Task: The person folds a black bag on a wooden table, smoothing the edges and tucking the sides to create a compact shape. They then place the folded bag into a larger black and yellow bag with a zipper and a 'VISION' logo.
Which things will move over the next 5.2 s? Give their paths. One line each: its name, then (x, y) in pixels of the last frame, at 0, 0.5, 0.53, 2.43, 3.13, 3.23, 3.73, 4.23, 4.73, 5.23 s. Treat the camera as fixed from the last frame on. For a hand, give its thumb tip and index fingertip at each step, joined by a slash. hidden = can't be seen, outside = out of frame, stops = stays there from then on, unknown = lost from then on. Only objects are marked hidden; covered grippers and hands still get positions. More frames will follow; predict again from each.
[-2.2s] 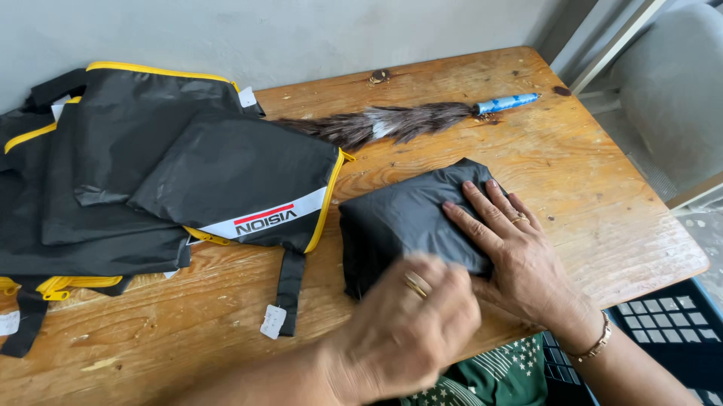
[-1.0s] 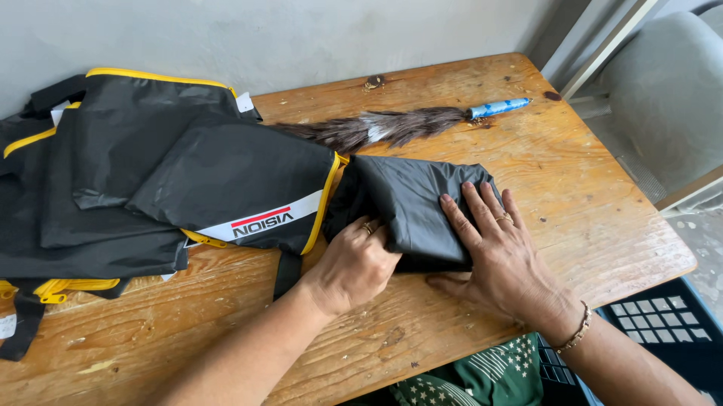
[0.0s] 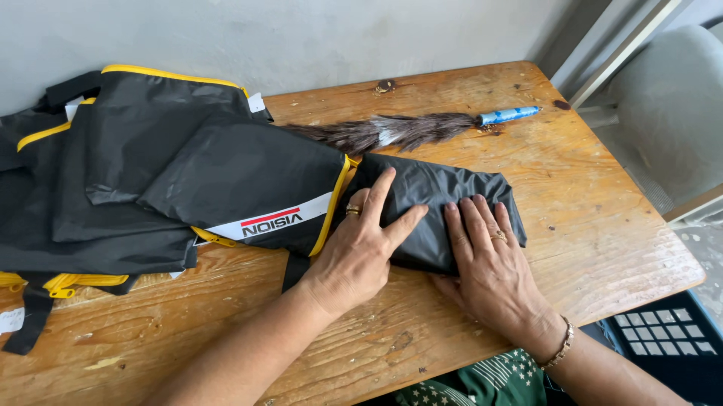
folded black fabric bag: (435, 214) (433, 200) (430, 194) (454, 221) (489, 229) (508, 247) (509, 228) (491, 229) (481, 229) (488, 237)
left hand: (369, 245)/(422, 209) (412, 232)/(401, 166) (415, 242)/(401, 161) (465, 274)/(351, 183) (537, 290)/(523, 282) (556, 318)/(526, 276) (508, 305)/(490, 260) (456, 282)/(472, 215) (453, 257)/(444, 233) (453, 258)/(449, 242)
right hand: (434, 273)/(448, 207) (465, 239)/(467, 183) (471, 236)/(475, 180) (496, 205)/(458, 205) (521, 285)/(475, 258) (522, 289)/(473, 251) (514, 276)/(474, 236) (499, 270)/(484, 251) (513, 279)/(584, 238) (485, 260)/(501, 223)

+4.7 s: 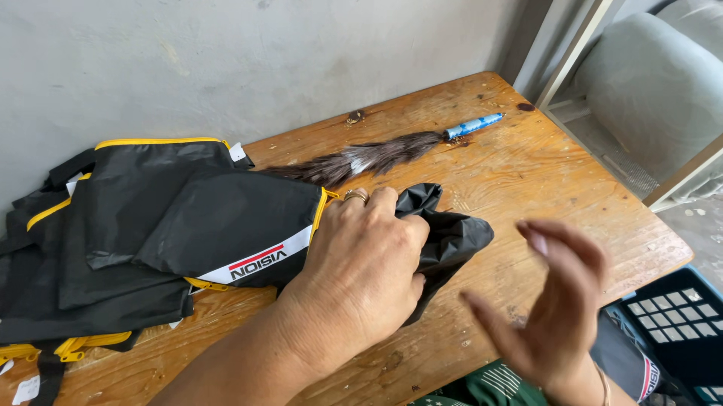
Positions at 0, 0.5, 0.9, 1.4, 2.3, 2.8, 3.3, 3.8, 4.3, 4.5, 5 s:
folded black fabric bag: (438, 242) (439, 250) (443, 253) (429, 243) (425, 244) (413, 250) (419, 264) (411, 283) (402, 272) (401, 264) (410, 278)
left hand: (417, 273)/(405, 251) (417, 273)/(412, 259) (423, 268)/(412, 253) (412, 268)/(395, 242) (415, 266)/(386, 237) (407, 272)/(384, 240) (421, 282)/(432, 213) (434, 242)/(418, 226) (422, 228)/(395, 221) (397, 192)/(364, 211) (390, 269)/(358, 179)
right hand: (469, 286)/(521, 240) (432, 273)/(439, 237) (437, 269)/(436, 252) (434, 255)/(433, 215) (454, 295)/(487, 238) (432, 254)/(439, 224) (439, 252)/(430, 256) (434, 250)/(426, 249) (415, 289)/(390, 213) (411, 251)/(391, 190) (388, 261)/(383, 219)

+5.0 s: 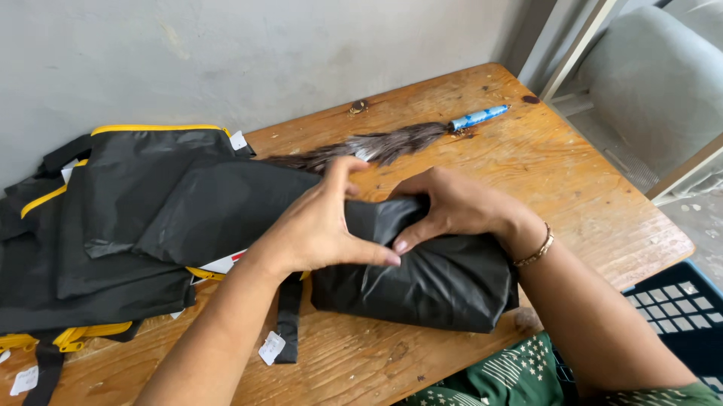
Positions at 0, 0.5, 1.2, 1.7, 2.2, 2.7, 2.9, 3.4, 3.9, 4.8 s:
folded black fabric bag: (418, 271) (431, 291) (442, 241) (436, 260) (433, 259) (408, 270) (415, 271) (407, 243) (405, 270) (416, 257)
left hand: (400, 261)/(366, 171) (402, 332)/(392, 174) (416, 297)/(373, 227) (409, 306)/(386, 243) (415, 326)/(378, 250) (400, 310)/(373, 259) (399, 313)/(375, 262) (401, 301)/(372, 256) (387, 307)/(386, 245) (376, 229)/(362, 210)
right hand: (396, 253)/(389, 211) (420, 277)/(400, 201) (453, 304)/(513, 241) (438, 316)/(481, 304) (412, 329)/(439, 286) (404, 334)/(421, 246) (405, 335)/(437, 232) (389, 296)/(402, 270) (363, 318)/(364, 225) (439, 172)/(447, 196)

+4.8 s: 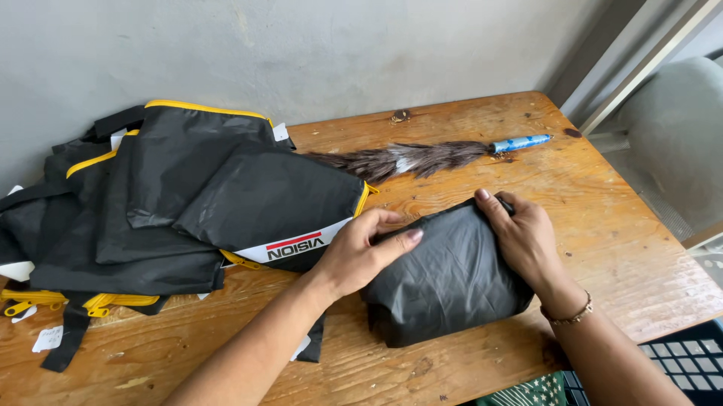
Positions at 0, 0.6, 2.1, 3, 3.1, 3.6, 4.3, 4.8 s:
folded black fabric bag: (450, 273) (454, 265) (452, 287) (469, 270) (477, 261) (473, 265) (469, 271) (463, 288)
black VISION pouch with yellow zipper: (278, 208) (278, 208) (278, 208) (280, 208) (283, 209) (292, 226) (313, 239) (316, 223)
left hand: (423, 239)/(403, 218) (433, 258)/(421, 195) (419, 240)/(423, 212) (372, 271)/(329, 251) (361, 282)/(335, 245) (347, 243)/(352, 233) (358, 269)/(377, 254) (390, 251)/(402, 229)
right hand: (481, 191)/(485, 216) (486, 182)/(478, 176) (440, 247)/(467, 231) (478, 224)/(498, 227) (491, 212)/(518, 229) (479, 214)/(493, 226) (476, 212)/(502, 233) (448, 217)/(462, 236)

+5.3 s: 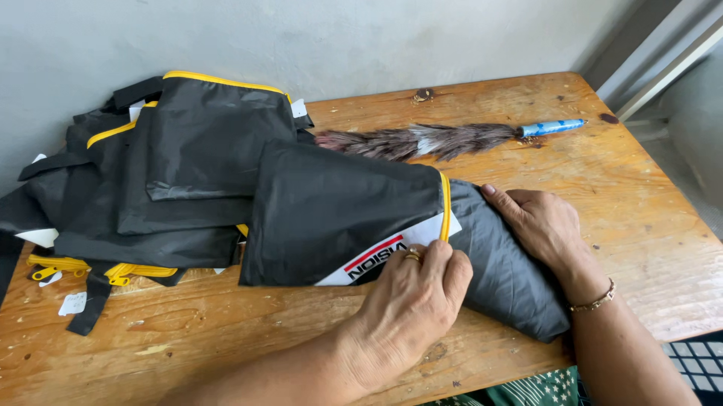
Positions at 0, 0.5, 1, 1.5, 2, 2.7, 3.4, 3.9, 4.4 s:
folded black fabric bag: (497, 265) (495, 254) (490, 246) (479, 237) (477, 234) (468, 242) (461, 252) (464, 269) (460, 266)
black VISION pouch with yellow zipper: (348, 217) (363, 173) (371, 162) (375, 139) (399, 110) (401, 104) (394, 115) stops
left hand: (438, 258)/(450, 256) (408, 239)/(417, 262) (397, 235)/(407, 257) (394, 233)/(392, 235) (419, 241)/(413, 226) (443, 206)/(425, 219) (409, 225)/(414, 184) (399, 241)/(412, 191) (400, 210)/(415, 185)
right hand: (485, 188)/(505, 229) (499, 180)/(538, 215) (504, 176)/(529, 218) (520, 177)/(513, 209) (533, 175)/(518, 212) (534, 178)/(513, 216) (523, 204)/(504, 218) stops

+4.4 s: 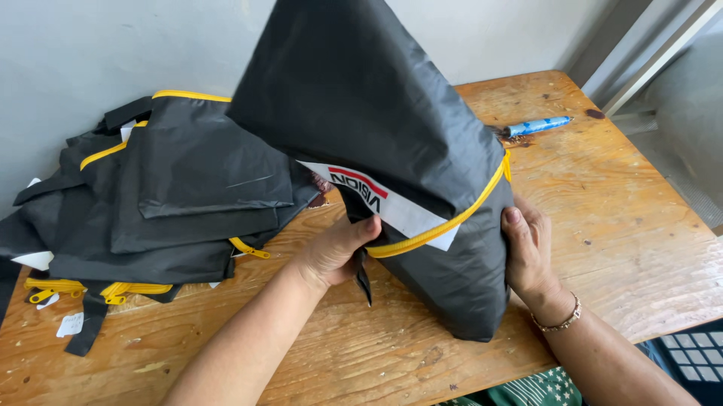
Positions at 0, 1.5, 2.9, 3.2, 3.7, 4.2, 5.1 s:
folded black fabric bag: (452, 268) (440, 263) (465, 281) (448, 255) (456, 272) (476, 270) (486, 271)
black VISION pouch with yellow zipper: (371, 130) (351, 130) (386, 120) (366, 112) (392, 129) (417, 147) (423, 124)
left hand: (387, 217)/(403, 191) (354, 183)/(359, 170) (424, 233)/(393, 177) (363, 187)/(365, 183) (355, 214)/(358, 199) (385, 214)/(395, 207) (379, 218)/(379, 233)
right hand: (504, 207)/(493, 224) (485, 210)/(484, 225) (466, 244)/(476, 137) (460, 252)/(501, 122) (469, 251)/(466, 171) (487, 226)/(497, 177) (494, 217)/(520, 177)

